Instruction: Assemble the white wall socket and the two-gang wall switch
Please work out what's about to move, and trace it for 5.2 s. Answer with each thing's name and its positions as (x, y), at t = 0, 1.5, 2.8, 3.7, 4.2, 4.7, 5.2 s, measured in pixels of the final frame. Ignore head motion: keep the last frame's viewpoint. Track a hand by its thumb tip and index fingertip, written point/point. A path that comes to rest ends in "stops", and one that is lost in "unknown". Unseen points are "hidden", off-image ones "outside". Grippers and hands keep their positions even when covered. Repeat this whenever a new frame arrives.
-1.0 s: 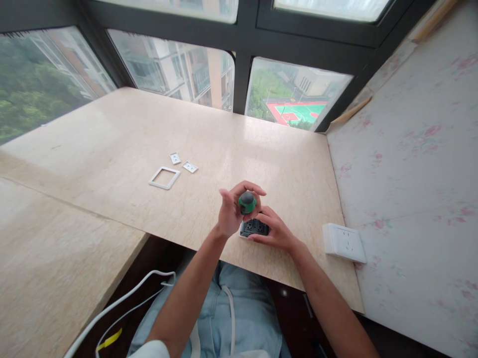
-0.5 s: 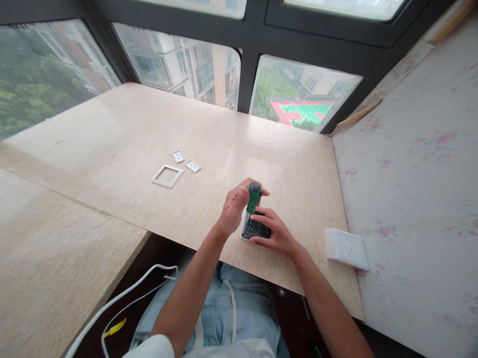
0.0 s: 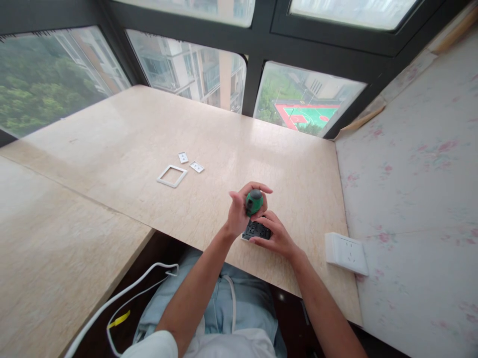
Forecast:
left hand: (235, 193)/(265, 196) (247, 189)/(265, 197) (249, 199)/(262, 204) (266, 215)/(266, 196) (240, 189)/(259, 187) (261, 209)/(255, 194) (262, 211)/(265, 190)

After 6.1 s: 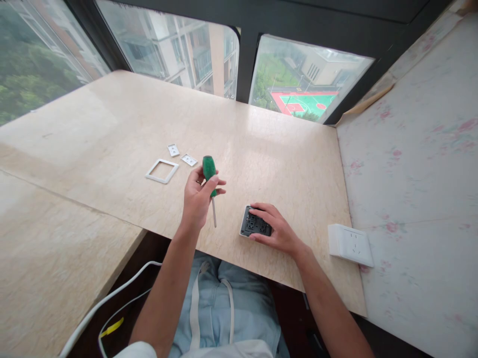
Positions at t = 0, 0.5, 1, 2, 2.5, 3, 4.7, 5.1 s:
green-handled screwdriver: (211, 185) (213, 184) (218, 177) (211, 192) stops
two-gang switch body: (256, 223) (254, 221) (253, 221) (253, 225) (244, 228) hidden hidden (256, 215)
left hand: (218, 176)/(212, 168) (217, 187)/(213, 174) (214, 187)/(221, 175) (255, 238)/(255, 210) (253, 237)/(252, 216) (249, 235)/(252, 217) unknown
right hand: (250, 236)/(248, 211) (249, 235)/(246, 211) (248, 234)/(245, 210) (230, 191)/(228, 182) (176, 183)/(172, 174) (169, 185)/(166, 179) (190, 167)/(191, 167) (192, 165)/(188, 167)

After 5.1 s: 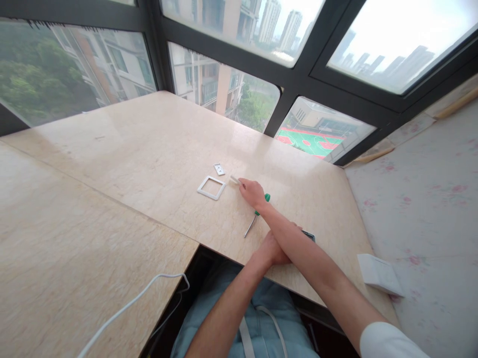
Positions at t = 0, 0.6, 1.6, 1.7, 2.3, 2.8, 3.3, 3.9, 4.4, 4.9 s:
two-gang switch body: (308, 238) (296, 246) (302, 241) stops
white switch rocker: (235, 180) (278, 195) (337, 244) (336, 244) (355, 245) (359, 260) (350, 275) (343, 274) (352, 283) (352, 269)
left hand: (302, 253)/(304, 238) (306, 257)/(302, 234) (308, 257)/(306, 224) (308, 258)/(306, 223) (309, 250)/(304, 220) (303, 234)/(301, 234) (371, 284)/(364, 289) (352, 285)/(340, 267) (351, 298)/(344, 264) (296, 257)/(298, 221)
right hand: (242, 185)/(236, 186) (282, 201)/(279, 196) (335, 253)/(337, 233) (337, 254)/(336, 234) (373, 254)/(340, 234) (372, 273)/(349, 249) (340, 292)/(345, 261) (356, 286)/(346, 264) (363, 288)/(347, 270) (360, 267)/(348, 258)

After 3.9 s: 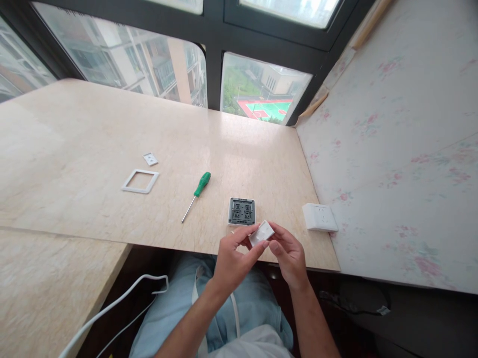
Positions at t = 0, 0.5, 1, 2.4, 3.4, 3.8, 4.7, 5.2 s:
two-gang switch body: (242, 212) (242, 212) (241, 213) (247, 221) (245, 220) (243, 221) (241, 223) (235, 223)
white switch rocker: (261, 234) (267, 240) (276, 226) (259, 219) (256, 219) (255, 220) (250, 219) (244, 220)
left hand: (266, 242)/(261, 227) (267, 254)/(261, 225) (238, 228)/(234, 193) (250, 236)/(248, 201) (250, 236)/(244, 201) (249, 237)/(242, 202) (245, 239)/(236, 205) (237, 238)/(227, 206)
right hand: (270, 242)/(267, 223) (274, 242)/(267, 228) (280, 222)/(276, 216) (257, 214)/(256, 209) (253, 214)/(253, 208) (253, 215)/(253, 210) (248, 216)/(252, 214) (239, 219)/(243, 206)

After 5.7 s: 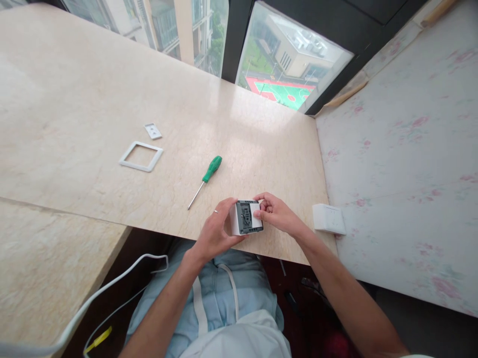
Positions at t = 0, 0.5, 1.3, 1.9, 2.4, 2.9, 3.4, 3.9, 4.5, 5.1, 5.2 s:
white switch rocker: (153, 131) (153, 131) (153, 131) (153, 131) (153, 131) (153, 131) (153, 131) (154, 133) (153, 128) (213, 176) (226, 186)
left hand: (245, 233)/(239, 200) (245, 228)/(240, 197) (248, 226)/(243, 196) (248, 228)/(243, 197) (248, 235)/(243, 199) (165, 166)/(167, 162) (146, 141)/(148, 133) (156, 140)/(159, 142) (148, 135)/(151, 136) (211, 185)/(215, 178) (223, 193)/(227, 187)
right hand: (252, 214)/(253, 203) (258, 212)/(259, 200) (258, 217)/(258, 200) (258, 217)/(257, 200) (258, 217)/(257, 201) (258, 218)/(258, 201) (259, 216)/(260, 201) (260, 214)/(259, 203) (255, 223)/(259, 202) (260, 216)/(268, 196) (261, 216)/(268, 194)

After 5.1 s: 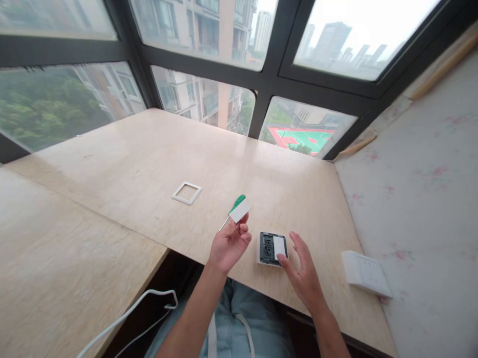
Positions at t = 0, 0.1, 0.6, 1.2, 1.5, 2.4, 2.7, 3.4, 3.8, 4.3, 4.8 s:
two-gang switch body: (273, 249) (273, 249) (273, 249) (273, 249) (273, 249) (279, 241) (279, 240) (278, 240) (279, 240) (281, 249) (281, 259)
white switch rocker: (279, 247) (279, 247) (279, 247) (279, 247) (279, 247) (275, 240) (273, 238) (272, 237) (272, 238) (275, 248) (281, 258)
white switch rocker: (240, 211) (250, 220) (279, 240) (273, 245) (256, 241) (262, 235) (262, 234) (265, 232) (266, 233) (266, 243) (267, 252)
left hand: (238, 218)/(241, 212) (248, 226)/(251, 220) (274, 248)/(276, 245) (275, 253)/(270, 241) (265, 252)/(257, 238) (271, 244)/(261, 233) (268, 243)/(260, 233) (267, 238)/(266, 236) (267, 237)/(267, 239) (270, 243)/(263, 236) (274, 252)/(272, 235)
right hand: (281, 254)/(289, 234) (281, 253)/(288, 231) (286, 247)/(282, 227) (278, 255)/(279, 232) (281, 272)/(287, 231) (282, 258)/(289, 226) (282, 257)/(287, 226) (279, 255)/(287, 226) (279, 256)/(287, 228) (282, 268)/(293, 240) (286, 281)/(302, 246)

